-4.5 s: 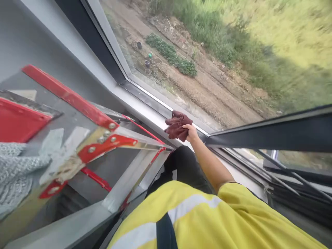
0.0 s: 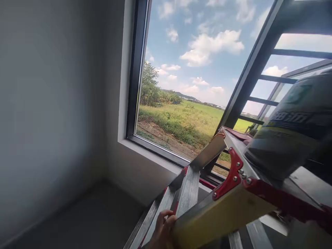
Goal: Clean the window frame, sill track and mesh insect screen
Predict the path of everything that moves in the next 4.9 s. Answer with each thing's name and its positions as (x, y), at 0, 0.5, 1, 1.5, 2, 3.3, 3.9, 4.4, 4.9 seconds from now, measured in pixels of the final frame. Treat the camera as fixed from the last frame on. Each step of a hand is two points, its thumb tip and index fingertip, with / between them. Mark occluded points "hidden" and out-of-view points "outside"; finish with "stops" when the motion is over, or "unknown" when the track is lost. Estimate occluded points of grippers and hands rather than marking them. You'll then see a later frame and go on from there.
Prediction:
maroon cleaning cloth: hidden hidden hidden (123, 151) (121, 130) (122, 136) (123, 139) (120, 140) (123, 141)

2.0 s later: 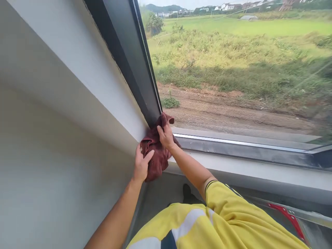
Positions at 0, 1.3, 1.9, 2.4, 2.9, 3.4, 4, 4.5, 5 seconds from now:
maroon cleaning cloth: (156, 149) (160, 150) (162, 151) (157, 152) (161, 149) (164, 152) (166, 153) (166, 154) (160, 141)
left hand: (152, 150)/(146, 142) (147, 158)/(148, 152) (152, 161)/(148, 153) (152, 149)/(148, 145) (156, 146)/(156, 145) (158, 151)/(160, 149) (159, 152)/(161, 149) (160, 154)/(161, 151) (157, 149)/(157, 146)
right hand: (159, 125)/(161, 116) (143, 143)/(156, 127) (145, 137)/(156, 128) (158, 145)/(160, 139) (158, 151)/(158, 142) (160, 150)/(160, 145) (160, 149)/(161, 143) (159, 151)/(160, 146) (156, 135)/(156, 123)

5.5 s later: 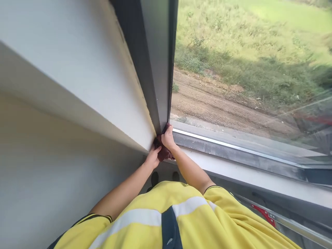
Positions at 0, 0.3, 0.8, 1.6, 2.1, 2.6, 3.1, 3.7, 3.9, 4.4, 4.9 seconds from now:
left hand: (161, 145)/(160, 140) (159, 142)/(157, 139) (161, 141)/(160, 138) (158, 154)/(160, 150) (159, 154)/(162, 150) (159, 158)/(161, 155) stops
right hand: (163, 132)/(164, 124) (165, 135)/(164, 131) (162, 128)/(166, 130) (167, 130)/(166, 132) (167, 123)/(167, 126) (166, 132)/(167, 134) (165, 136)/(167, 138) (165, 135)/(166, 137) (165, 136)/(166, 137) (165, 136)/(167, 136) (166, 136)/(170, 135)

